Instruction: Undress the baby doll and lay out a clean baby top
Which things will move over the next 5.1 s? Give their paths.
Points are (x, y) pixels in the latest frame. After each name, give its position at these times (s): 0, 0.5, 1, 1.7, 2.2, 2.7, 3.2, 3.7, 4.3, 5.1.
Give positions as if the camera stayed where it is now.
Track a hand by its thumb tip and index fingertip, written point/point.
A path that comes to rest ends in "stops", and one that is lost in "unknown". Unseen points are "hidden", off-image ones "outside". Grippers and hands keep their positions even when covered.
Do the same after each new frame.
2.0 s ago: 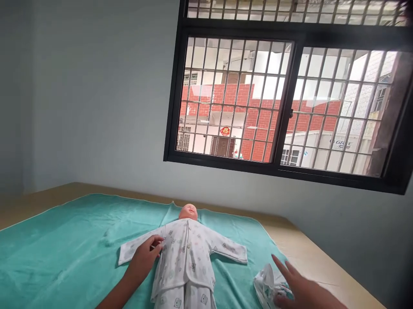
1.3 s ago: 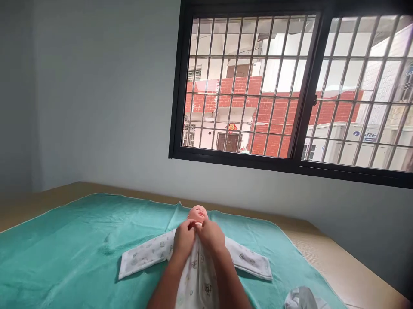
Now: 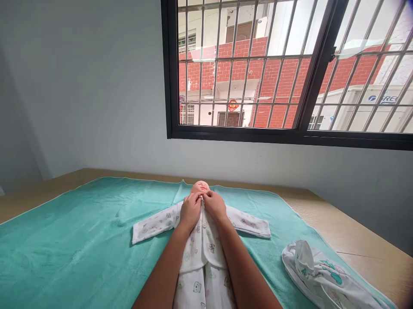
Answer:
left hand: (200, 198)/(205, 195) (191, 198)/(196, 195) (200, 210)/(204, 213) (202, 210)/(205, 211) (201, 208)/(200, 208) (196, 238)/(204, 225) (196, 237)/(205, 225) (194, 238)/(206, 225) stops
right hand: (205, 196)/(203, 201) (213, 199)/(214, 204) (204, 210)/(207, 215) (201, 205)/(207, 210) (205, 205)/(209, 209) (205, 239)/(210, 238) (207, 230)/(209, 236) (210, 233)/(212, 240) (214, 236)/(210, 240) (211, 229)/(209, 234)

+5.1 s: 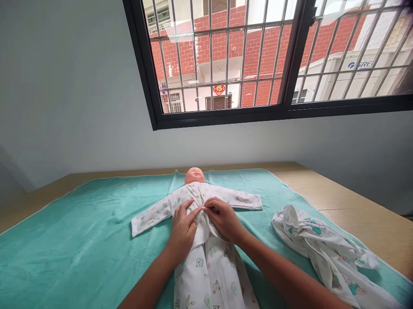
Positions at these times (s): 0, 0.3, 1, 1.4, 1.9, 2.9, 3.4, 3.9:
white baby top with faint print: (201, 211) (202, 211) (198, 213) (198, 214) (199, 215) (197, 215) (196, 217) (170, 225)
left hand: (191, 222)/(202, 207) (199, 219)/(199, 216) (139, 216)/(139, 215) (142, 212)/(146, 206) (152, 224)/(164, 205) (136, 222)/(143, 216) (171, 214)/(169, 202) (159, 212)/(161, 206)
right hand: (206, 210)/(205, 214) (211, 207)/(211, 210) (252, 199)/(255, 204) (250, 192)/(248, 194) (235, 202)/(229, 192) (237, 201)/(232, 192) (215, 197)/(210, 191) (168, 205)/(170, 208)

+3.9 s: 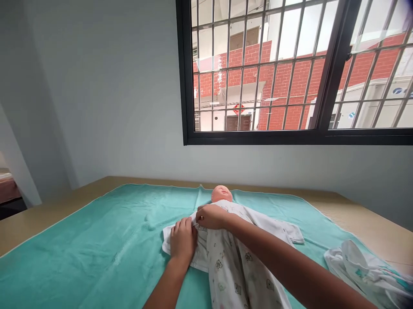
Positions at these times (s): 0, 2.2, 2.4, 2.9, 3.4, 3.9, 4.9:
baby doll: (225, 220) (237, 223) (231, 225) (234, 224) (234, 220) (229, 220) (223, 223)
white baby top with faint print: (203, 244) (208, 244) (203, 246) (211, 252) (273, 243) (270, 242) (257, 242)
left hand: (190, 227)/(192, 221) (185, 221)/(185, 222) (173, 218)/(179, 218) (205, 222)/(207, 216) (266, 227)/(260, 219) (260, 221)/(255, 213) (242, 203)/(243, 202)
right hand: (201, 221)/(202, 225) (219, 210)/(217, 203) (210, 218)/(207, 216) (260, 211)/(255, 209) (296, 231)/(294, 235) (301, 228)/(301, 233) (311, 230)/(312, 234)

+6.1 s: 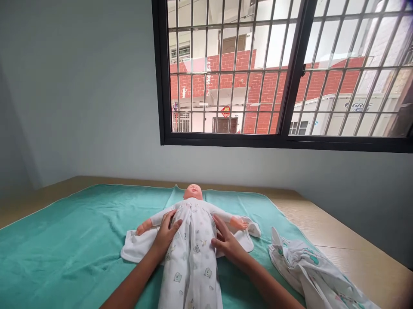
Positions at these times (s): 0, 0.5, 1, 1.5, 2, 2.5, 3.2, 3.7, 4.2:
white baby pants with faint print: (192, 257) (190, 255) (190, 260) (190, 272) (189, 279) (190, 276) (189, 286) (188, 294) (187, 289)
left hand: (179, 219)/(177, 211) (180, 221)/(176, 212) (181, 222)/(177, 216) (180, 221)/(176, 221) (179, 223)/(176, 226) (169, 283)/(171, 229) (176, 272)/(171, 237) (175, 266)/(168, 266) outside/(180, 252)
right hand: (211, 239)/(211, 216) (205, 237)/(211, 213) (206, 239)/(209, 213) (205, 239)/(209, 223) (205, 234)/(211, 242) (204, 269)/(207, 224) (200, 262)/(208, 239) (214, 265)/(210, 258) outside/(206, 260)

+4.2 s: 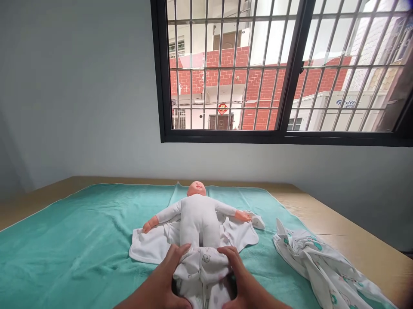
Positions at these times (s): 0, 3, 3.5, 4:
white baby pants with faint print: (202, 279) outside (196, 279) (190, 275)

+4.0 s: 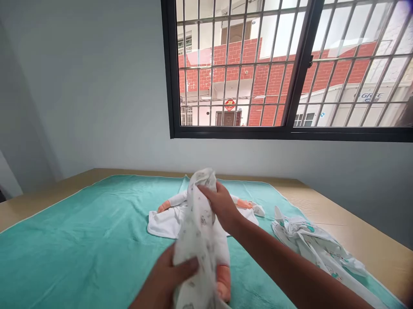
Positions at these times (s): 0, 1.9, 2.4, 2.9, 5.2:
baby doll: (210, 210) (152, 188) (123, 196) (131, 195) (131, 195)
white baby pants with faint print: (197, 245) (137, 230) stops
baby pants with teal print: (329, 243) hidden hidden hidden (348, 267)
right hand: (202, 185)/(201, 184) (159, 165)/(156, 165) unknown

